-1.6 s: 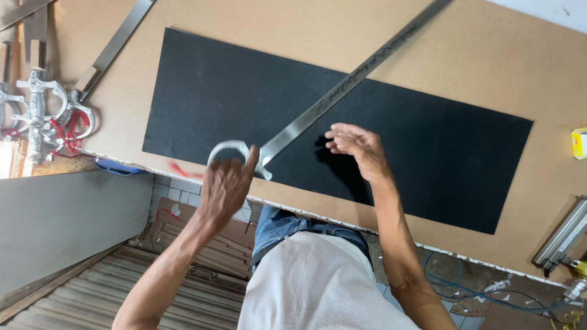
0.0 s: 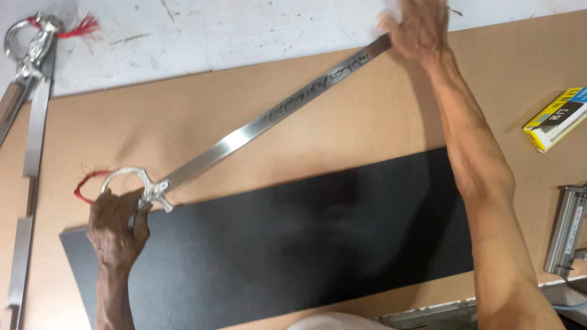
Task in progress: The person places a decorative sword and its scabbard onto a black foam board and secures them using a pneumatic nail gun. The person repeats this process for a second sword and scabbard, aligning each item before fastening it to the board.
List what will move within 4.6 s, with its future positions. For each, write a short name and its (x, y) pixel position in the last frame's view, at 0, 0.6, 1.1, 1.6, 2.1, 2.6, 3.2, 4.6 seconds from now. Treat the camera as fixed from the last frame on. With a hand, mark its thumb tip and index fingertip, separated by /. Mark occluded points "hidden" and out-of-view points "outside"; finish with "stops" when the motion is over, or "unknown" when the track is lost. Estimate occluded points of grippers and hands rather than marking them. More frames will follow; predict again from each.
silver sword with red tassel: (261, 124) (271, 241) (258, 245) (262, 226) (265, 241) (288, 228) (287, 241) (297, 226)
left hand: (150, 199)/(141, 190) (129, 277)/(127, 267) (124, 281)/(87, 277) (109, 315)/(96, 303) (103, 299)/(95, 288) (124, 279)/(106, 274) (140, 289)/(117, 285) (142, 283)/(129, 283)
right hand: (379, 24)/(387, 2) (317, 227)/(316, 209) (322, 224)/(322, 208) (444, 190)/(460, 170) (442, 191)/(448, 177) (455, 180)/(462, 165) (422, 180)/(428, 162) (457, 182)/(462, 168)

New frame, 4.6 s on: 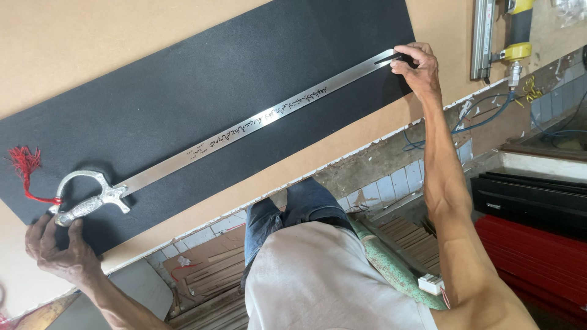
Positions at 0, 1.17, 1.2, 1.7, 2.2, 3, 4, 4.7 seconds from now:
silver sword with red tassel: (234, 133) (225, 149) (225, 149) (235, 164) (248, 184) (257, 145) (226, 152) (230, 146)
black rectangular board: (216, 115) (216, 115) (216, 115) (223, 139) (233, 170) (239, 131) (205, 154) (213, 147)
yellow pneumatic nail gun: (506, 32) hidden hidden (355, 240) (342, 255) (323, 252) (194, 253) (191, 256)
left hand: (82, 225)/(64, 225) (135, 98)/(109, 78) (137, 95)/(110, 75) unknown

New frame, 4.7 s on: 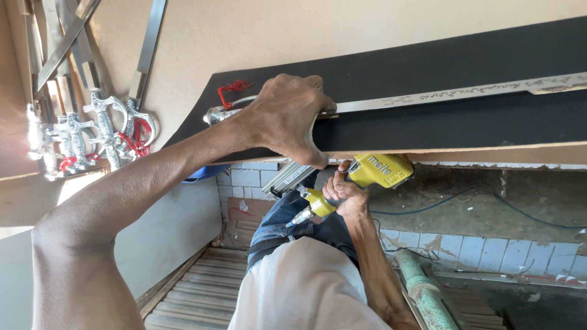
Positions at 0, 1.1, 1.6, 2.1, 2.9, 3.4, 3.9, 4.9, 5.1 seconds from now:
silver sword with red tassel: (427, 97) (435, 102) (432, 103) (430, 105) (413, 119) (392, 108) (433, 93) (443, 103) (440, 104)
black rectangular board: (417, 90) (426, 93) (419, 96) (422, 98) (411, 107) (400, 89) (433, 86) (441, 99) (438, 101)
yellow pneumatic nail gun: (349, 179) (339, 182) (338, 183) (335, 185) (485, 229) (554, 238) (475, 174) (453, 175) (452, 176)
left hand: (316, 163)/(320, 110) (323, 168)/(326, 115) (323, 169)/(330, 116) (322, 170)/(335, 114) (315, 184)/(332, 127) (400, 152)/(418, 107) (421, 140)/(438, 89) (432, 155)/(452, 103) (436, 155)/(453, 105)
right hand: (341, 191)/(340, 170) (335, 191)/(335, 172) (336, 191)/(333, 172) (333, 190)/(330, 179) (475, 243)/(481, 237) (540, 253)/(550, 236) (476, 196)/(476, 175) (454, 183)/(454, 164) (455, 186)/(455, 166)

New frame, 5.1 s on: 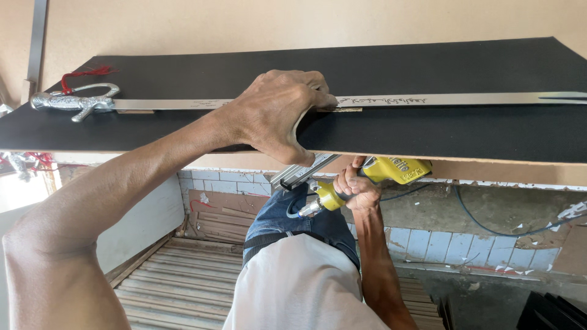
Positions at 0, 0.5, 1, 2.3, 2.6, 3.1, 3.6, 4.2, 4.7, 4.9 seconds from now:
silver sword with red tassel: (316, 102) (315, 104) (291, 115) (253, 132) outside (275, 63) (292, 87) stops
black rectangular board: (316, 99) (315, 100) (302, 100) (262, 103) outside (270, 95) (297, 114) stops
yellow pneumatic nail gun: (358, 176) (350, 179) (483, 216) (584, 135) stops
black scabbard with silver ends: hidden hidden hidden hidden hidden hidden hidden outside outside (581, 223)
left hand: (299, 157)/(323, 104) (307, 156)/(325, 103) (301, 175)/(324, 119) (274, 178)/(281, 185) outside (287, 6)/(282, 2) (306, 38)/(300, 24) (340, 61)/(327, 54) (410, 66)/(407, 55) (418, 84)/(419, 73)
right hand: (355, 186)/(355, 166) (347, 184)/(348, 165) (463, 218)/(475, 200) (264, 42)/(280, 36) unknown

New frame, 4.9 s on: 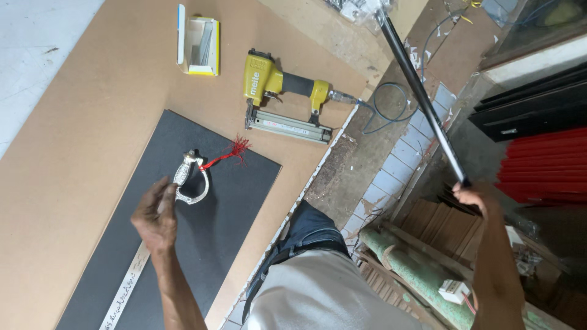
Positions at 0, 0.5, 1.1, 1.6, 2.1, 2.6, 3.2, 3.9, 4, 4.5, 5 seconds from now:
silver sword with red tassel: (131, 280) (131, 280) (131, 280) (131, 280) (131, 280) (131, 280) (131, 280) (131, 280) (131, 280) (171, 234) (176, 237)
black rectangular board: (165, 284) (165, 284) (165, 284) (165, 284) (165, 284) (165, 284) (165, 284) (165, 284) (165, 284) (185, 245) (189, 252)
yellow pneumatic nail gun: (284, 96) (284, 96) (284, 96) (284, 96) (284, 96) (284, 96) (284, 96) (284, 96) (284, 96) (319, 44) (365, 189)
black scabbard with silver ends: (404, 64) (379, 94) (200, 263) (183, 283) (186, 292) (193, 287) (196, 284) (206, 267) (206, 267) (210, 259) (220, 259)
left hand: (172, 189)/(166, 181) (248, 232)/(242, 217) (182, 320)/(161, 320) (182, 313)/(163, 312) (186, 310)/(169, 307) (184, 317)/(166, 315) (185, 322)/(169, 317) (150, 234)/(124, 229) (156, 225)/(126, 220) (161, 222)/(130, 217) (169, 223)/(137, 220)
right hand: (458, 180)/(465, 182) (394, 241)/(395, 240) (255, 159)/(242, 141) (271, 144)/(275, 114) (249, 192)/(244, 174) (261, 190)/(256, 175) (274, 195)/(267, 180) (335, 57)/(329, 41) (350, 19)/outside (356, 29)/(358, 1) (382, 178)/(384, 170)

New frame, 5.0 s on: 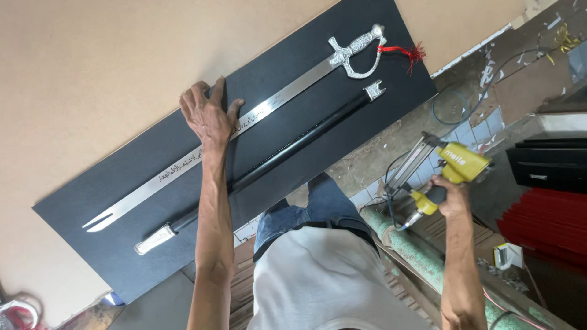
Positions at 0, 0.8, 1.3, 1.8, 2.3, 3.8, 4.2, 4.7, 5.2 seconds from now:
silver sword with red tassel: (243, 122) (223, 108) (235, 112) (242, 110) (241, 111) stops
black rectangular board: (248, 142) (239, 129) (251, 131) (270, 122) (271, 123) (261, 122) (266, 125) (263, 129) (264, 131)
yellow pneumatic nail gun: (436, 174) (420, 186) (443, 162) (372, 147) (360, 150) (318, 180) (393, 129) (383, 128) (394, 136)
black scabbard with silver ends: (266, 167) (253, 152) (258, 155) (255, 138) (254, 138) (258, 138) (255, 134) (247, 140) (253, 146)
left hand: (244, 104)/(220, 81) (289, 159)/(285, 134) (302, 177)/(295, 131) (310, 157)/(299, 104) (310, 165)/(300, 106) (314, 165)/(304, 113) (297, 165)/(294, 106) (291, 169)/(290, 110) (302, 173)/(300, 112)
right hand: (436, 178)/(439, 172) (417, 188)/(416, 179) (440, 174)/(438, 156) (377, 158)/(373, 138) (358, 155)/(359, 137) (330, 186)/(330, 180) (394, 135)/(395, 118) (387, 133)/(389, 117) (401, 145)/(401, 128)

